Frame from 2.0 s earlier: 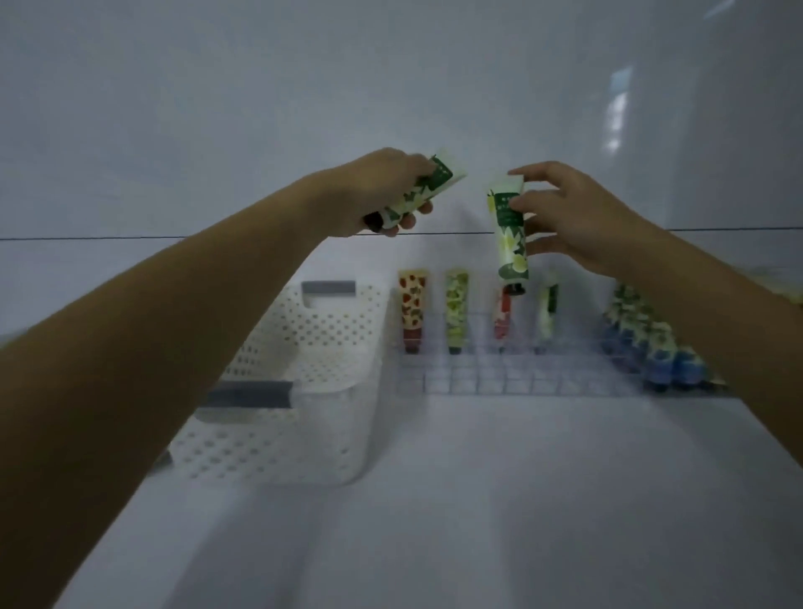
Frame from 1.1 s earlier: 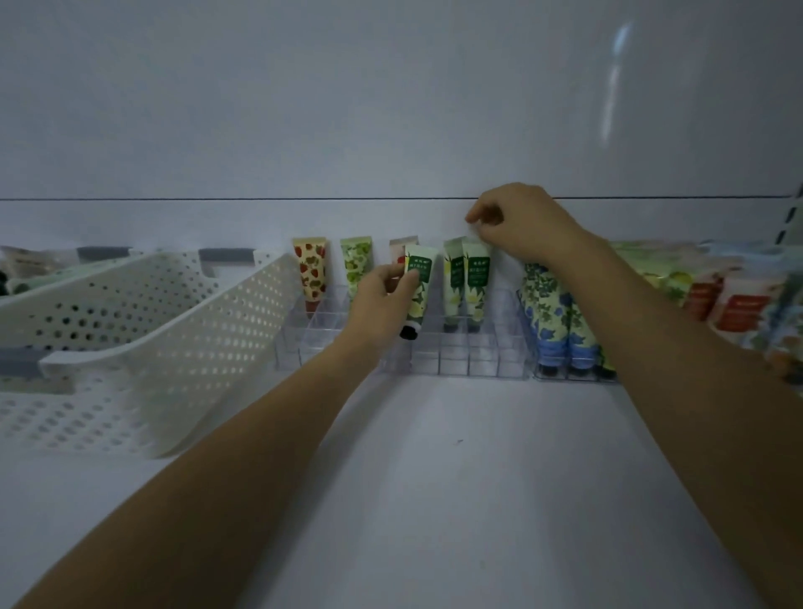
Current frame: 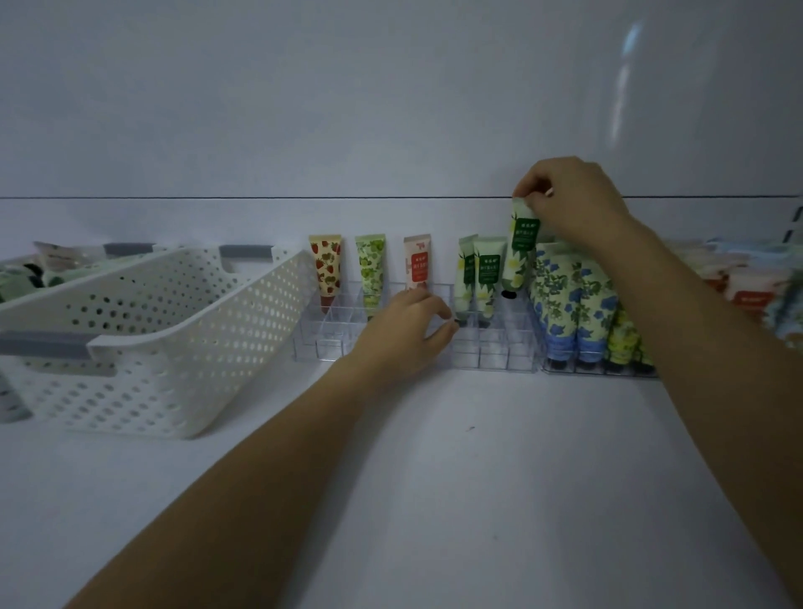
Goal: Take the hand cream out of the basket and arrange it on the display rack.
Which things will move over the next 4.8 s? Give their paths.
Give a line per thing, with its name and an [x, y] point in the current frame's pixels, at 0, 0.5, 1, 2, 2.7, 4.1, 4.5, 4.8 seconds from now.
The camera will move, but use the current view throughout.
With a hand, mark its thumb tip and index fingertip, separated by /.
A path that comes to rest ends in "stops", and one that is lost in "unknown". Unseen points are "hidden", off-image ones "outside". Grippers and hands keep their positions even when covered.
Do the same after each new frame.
green-label floral hand cream tube: [519, 247] [516, 260] [513, 282] stops
green-label floral hand cream tube: hidden hidden hidden [40, 312] [24, 299] [459, 222] [469, 260] [464, 290]
green-label floral hand cream tube: hidden hidden hidden [3, 297] outside [370, 192] [390, 274] [384, 278]
left hand: [455, 315]/[448, 307] [457, 316]/[449, 307] [452, 274]/[450, 268] [37, 254]/[55, 247] outside/[15, 191] [374, 162]/[384, 169] [386, 272]/[401, 264] [373, 267]/[390, 262]
right hand: [535, 187]/[515, 187] [528, 209]/[509, 210] [511, 205]/[488, 208] [87, 249]/[93, 250] outside [457, 192]/[452, 173] [464, 239]/[460, 217] [469, 235]/[454, 228]

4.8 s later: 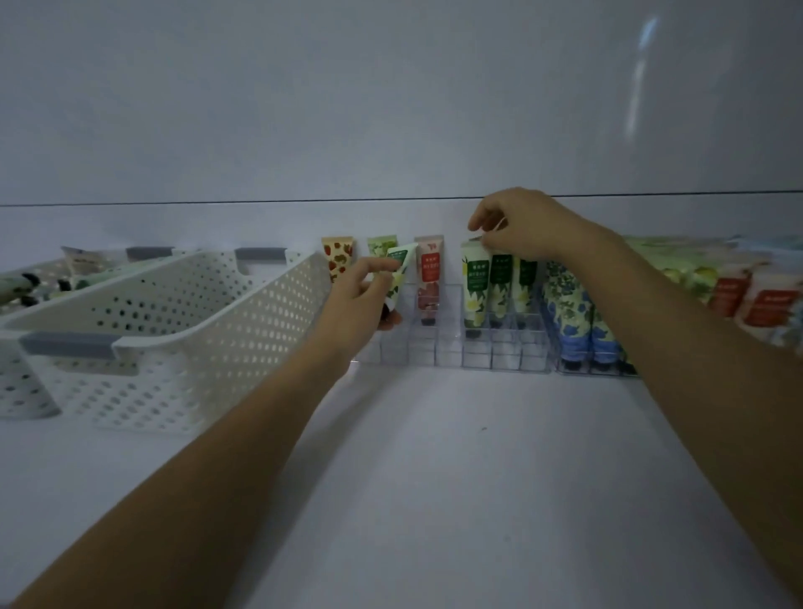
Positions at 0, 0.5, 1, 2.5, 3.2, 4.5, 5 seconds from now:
green-label floral hand cream tube: [395, 279] [449, 283] [512, 260] hidden hidden [503, 292] [503, 292]
green-label floral hand cream tube: hidden hidden hidden hidden [83, 304] [276, 174] [501, 224]
green-label floral hand cream tube: hidden hidden hidden hidden hidden [181, 158] [432, 226]
left hand: [385, 269]/[402, 263] [439, 281]/[462, 275] [432, 329]/[442, 324] [67, 232]/[90, 231] [112, 270]/[130, 261] [226, 150]/[218, 164] [445, 202]/[436, 230]
right hand: [481, 235]/[465, 228] [473, 237]/[460, 232] [529, 203]/[511, 203] [178, 220]/[180, 224] [98, 282]/[112, 282] [301, 112]/[298, 112] [495, 171]/[487, 170]

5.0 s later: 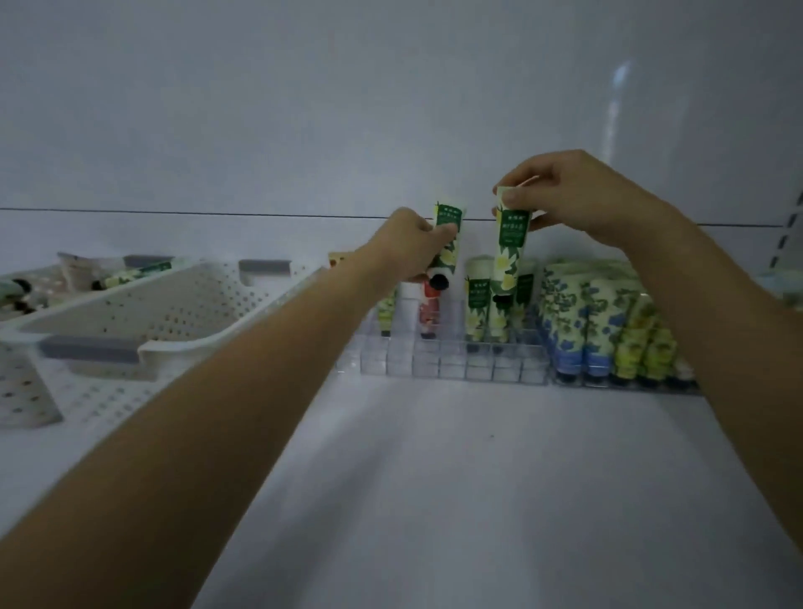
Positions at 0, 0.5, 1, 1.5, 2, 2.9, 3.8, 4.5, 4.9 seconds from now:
green-label floral hand cream tube: [509, 245] [528, 296] [527, 308] stops
green-label floral hand cream tube: [444, 245] [440, 314] [463, 312] [494, 280] [479, 312] stops
green-label floral hand cream tube: hidden hidden hidden hidden hidden [138, 273] [138, 273] [134, 278] [115, 236]
green-label floral hand cream tube: hidden hidden hidden hidden hidden hidden [81, 296] [19, 213] [14, 208]
left hand: [454, 223]/[444, 248] [443, 299]/[436, 326] [462, 292]/[470, 316] [451, 326]/[441, 317] [449, 343]/[435, 322] [207, 195]/[218, 185] [104, 298]/[96, 304] [54, 220]/[54, 211] [51, 215]/[56, 200]
right hand: [501, 196]/[493, 196] [520, 256]/[516, 256] [478, 243]/[473, 249] [498, 247]/[482, 236] [478, 277]/[465, 267] [303, 251]/[289, 245] [160, 255]/[171, 256] [155, 291]/[173, 269] [128, 222]/[138, 217]

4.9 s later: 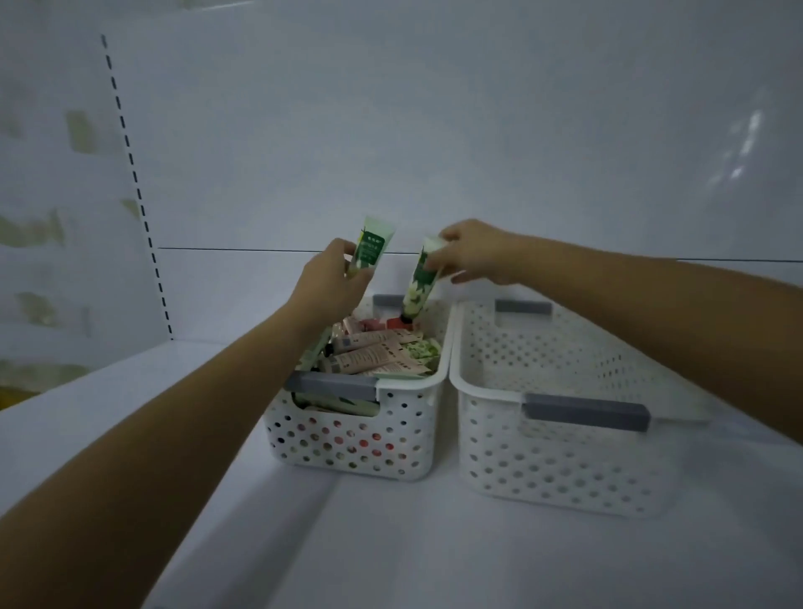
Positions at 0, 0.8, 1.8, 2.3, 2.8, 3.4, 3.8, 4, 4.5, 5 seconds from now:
green-label floral hand cream tube: [422, 280] outside outside stops
green-label floral hand cream tube: [366, 255] [768, 273] outside outside outside outside stops
left hand: [372, 260]/[360, 245] [784, 243]/[765, 224] outside outside [789, 401]/[769, 391] [797, 407]/[774, 390] outside [726, 222]/[703, 211] [350, 316]/[347, 304] [341, 347]/[325, 323]
right hand: [424, 266]/[426, 260] outside outside outside outside outside outside outside/[792, 247] [472, 304]/[455, 298] [387, 365]/[351, 369]

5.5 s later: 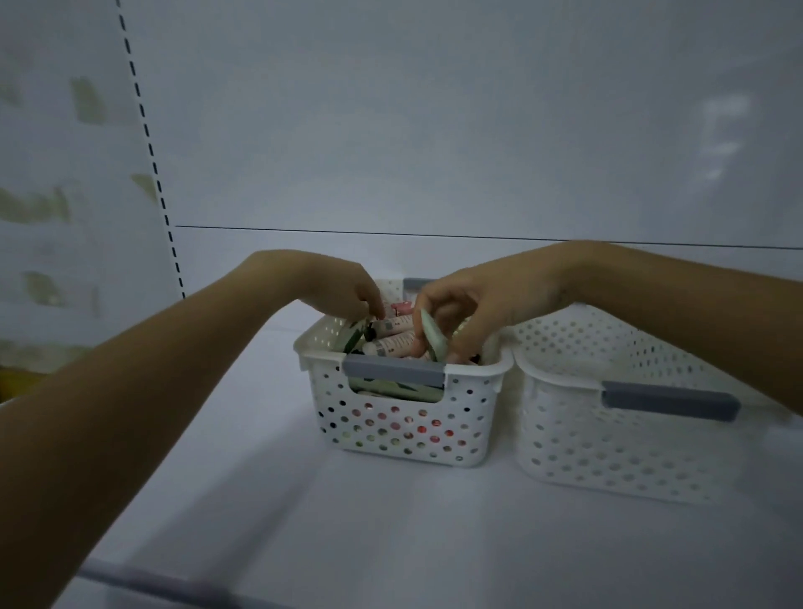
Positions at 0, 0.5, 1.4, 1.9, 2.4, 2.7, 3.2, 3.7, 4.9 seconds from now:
green-label floral hand cream tube: [434, 337] [472, 288] [750, 240] outside outside stops
green-label floral hand cream tube: hidden [364, 335] [623, 232] outside outside outside outside outside hidden
left hand: [361, 310]/[385, 319] [347, 349]/[390, 336] [627, 200]/[627, 219] outside outside outside outside outside [472, 250]/[465, 252]
right hand: [453, 361]/[425, 344] [476, 257]/[455, 255] [743, 200]/[729, 200] outside outside outside outside outside [612, 269]/[572, 225]

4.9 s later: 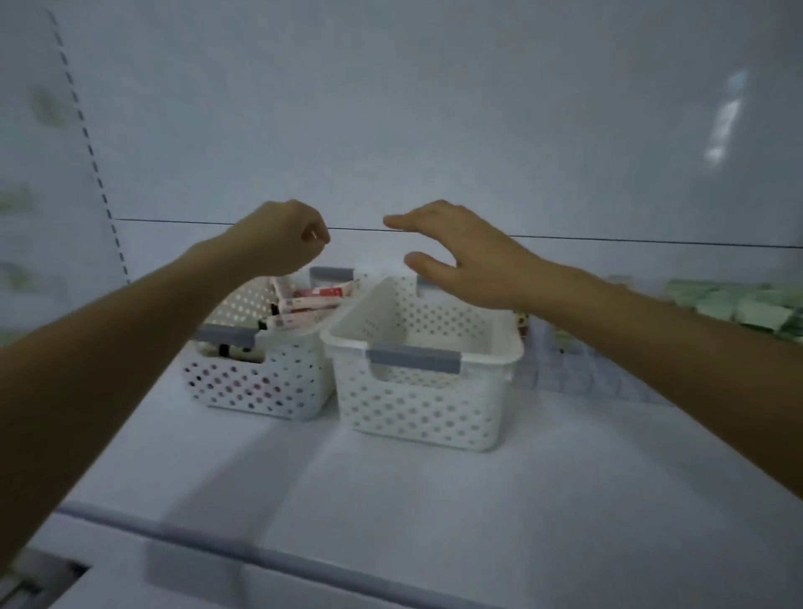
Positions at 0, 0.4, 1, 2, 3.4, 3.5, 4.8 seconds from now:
green-label floral hand cream tube: hidden hidden [276, 325] [283, 249] [435, 207] [489, 222] [561, 308]
lime-green patterned hand cream tube: hidden hidden hidden [247, 328] [562, 209] [611, 232] [612, 315]
right hand: [406, 253]/[383, 217] [313, 304]/[305, 291] [306, 304]/[306, 304] [226, 337]/[216, 322] [568, 191]/[585, 150] [616, 213]/[623, 178] [593, 242]/[581, 238]

